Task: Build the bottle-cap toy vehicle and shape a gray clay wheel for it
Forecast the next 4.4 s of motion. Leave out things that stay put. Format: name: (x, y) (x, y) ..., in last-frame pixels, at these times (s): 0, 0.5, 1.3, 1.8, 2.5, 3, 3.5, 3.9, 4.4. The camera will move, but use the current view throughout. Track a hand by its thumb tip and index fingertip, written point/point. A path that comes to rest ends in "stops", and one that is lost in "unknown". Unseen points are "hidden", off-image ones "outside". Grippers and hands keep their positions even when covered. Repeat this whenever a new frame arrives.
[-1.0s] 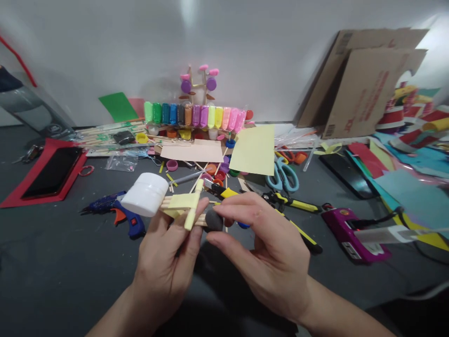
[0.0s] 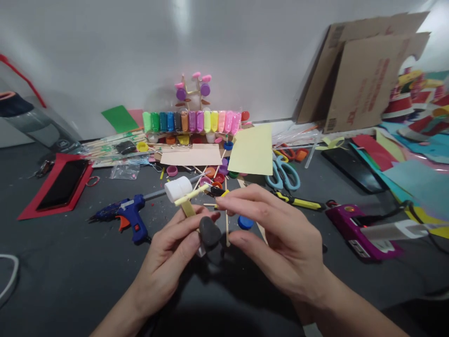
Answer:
bottle-cap toy vehicle with gray clay: (191, 211) (192, 214) (195, 213) (198, 214) (198, 214) (187, 213) (191, 209) (207, 191) (191, 211)
left hand: (199, 230)/(214, 214) (196, 222)/(224, 226) (197, 224)/(220, 232) (205, 225)/(222, 239) (201, 225)/(225, 240) (180, 209)/(202, 198) (183, 217)/(202, 192) (212, 224)/(213, 204) (175, 228)/(176, 203)
right hand: (223, 234)/(212, 206) (217, 248)/(199, 228) (214, 252)/(204, 223) (205, 257)/(202, 228) (217, 251)/(206, 229) (199, 267)/(210, 218) (204, 222)/(205, 207) (221, 198)/(223, 185) (211, 208)/(208, 189)

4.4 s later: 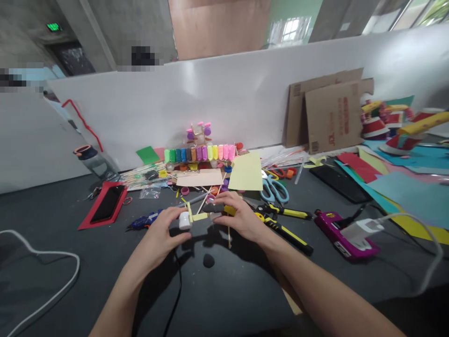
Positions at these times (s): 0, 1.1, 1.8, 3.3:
bottle-cap toy vehicle with gray clay: (199, 216) (192, 215) (193, 215) (189, 214)
left hand: (188, 228)/(188, 211) (189, 225)/(186, 224) (189, 225)/(187, 223) (186, 226)/(182, 222)
right hand: (212, 213)/(211, 201) (210, 213)/(201, 208) (211, 215)/(202, 211) (248, 217)/(237, 213)

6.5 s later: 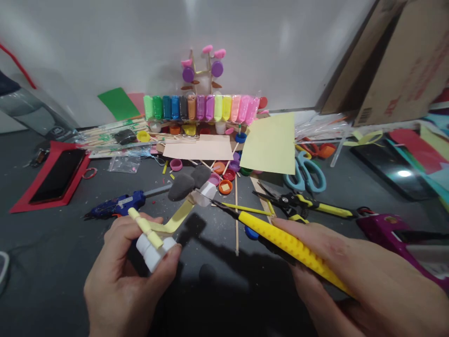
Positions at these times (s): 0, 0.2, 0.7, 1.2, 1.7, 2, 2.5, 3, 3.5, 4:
yellow utility knife: (284, 242) (285, 246) (288, 242) (288, 239) (288, 242) (287, 240) (289, 239) (293, 238) (284, 238) (319, 204)
left hand: (172, 238)/(163, 233) (171, 237)/(161, 230) (170, 237)/(163, 228) (171, 235)/(164, 228) (172, 236)/(165, 229) (172, 237)/(163, 230) (171, 236)/(161, 229) (168, 235)/(161, 227) (170, 235)/(164, 230) (163, 225)/(158, 220)
right hand: (301, 267)/(274, 231) (301, 268)/(274, 232) (303, 264)/(274, 232) (307, 264)/(280, 234) (305, 263)/(278, 232) (304, 260)/(276, 232) (305, 261)/(282, 228) (311, 264)/(286, 233) (303, 257)/(277, 230) (322, 224)/(302, 192)

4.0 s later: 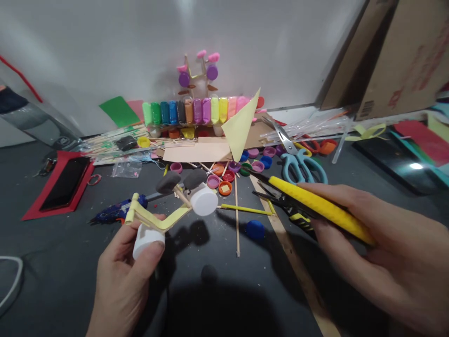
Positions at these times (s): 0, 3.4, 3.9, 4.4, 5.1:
bottle-cap toy vehicle with gray clay: (173, 215) (160, 260) (159, 264) (159, 264) (196, 220)
yellow utility knife: (312, 203) hidden (331, 256) (346, 261) (268, 199)
left hand: (162, 228)/(158, 224) (173, 256)/(169, 292) (186, 257)/(176, 290) (179, 265)/(172, 296) (182, 236)/(181, 219)

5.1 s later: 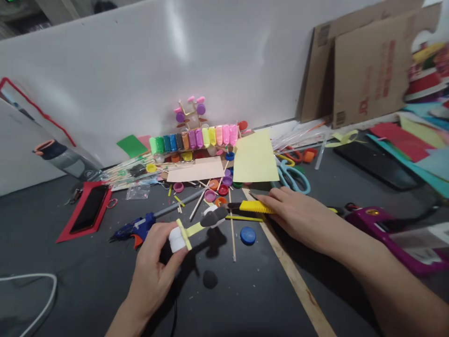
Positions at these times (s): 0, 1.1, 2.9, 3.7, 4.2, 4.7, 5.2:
bottle-cap toy vehicle with gray clay: (194, 228) (210, 238) (214, 231) (198, 219) (179, 214) (184, 217) (187, 220)
yellow utility knife: (254, 207) (276, 212) (276, 212) (276, 212) (248, 210) (248, 223) (237, 235)
left hand: (183, 243)/(182, 229) (198, 250)/(197, 236) (222, 291)/(221, 242) (213, 236)/(205, 218) (191, 234)/(173, 223) (195, 237)/(174, 223) (199, 242)/(183, 226)
right hand: (271, 207)/(257, 202) (234, 231)/(225, 220) (234, 237)/(233, 218) (214, 264)/(205, 244) (260, 208)/(262, 216) (254, 226)/(238, 219) (247, 245)/(231, 231)

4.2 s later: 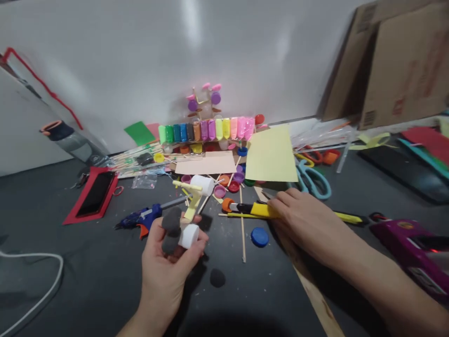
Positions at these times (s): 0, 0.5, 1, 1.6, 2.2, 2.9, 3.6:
bottle-cap toy vehicle with gray clay: (190, 210) (195, 213) (198, 216) (197, 217) (198, 216) (201, 216) (209, 217)
yellow utility knife: (262, 211) (272, 227) (258, 239) (260, 240) (258, 238) (256, 241) (253, 237)
left hand: (203, 232)/(184, 219) (207, 235)/(184, 218) (211, 241)/(194, 222) (212, 240)/(193, 223) (214, 240)/(196, 217) (214, 241)/(197, 219) (216, 244)/(207, 222)
right hand: (276, 209)/(277, 218) (277, 231)/(259, 221) (268, 251)/(250, 234) (266, 250)/(252, 240) (266, 247)/(249, 237) (264, 247)/(250, 242) (261, 248)/(247, 242)

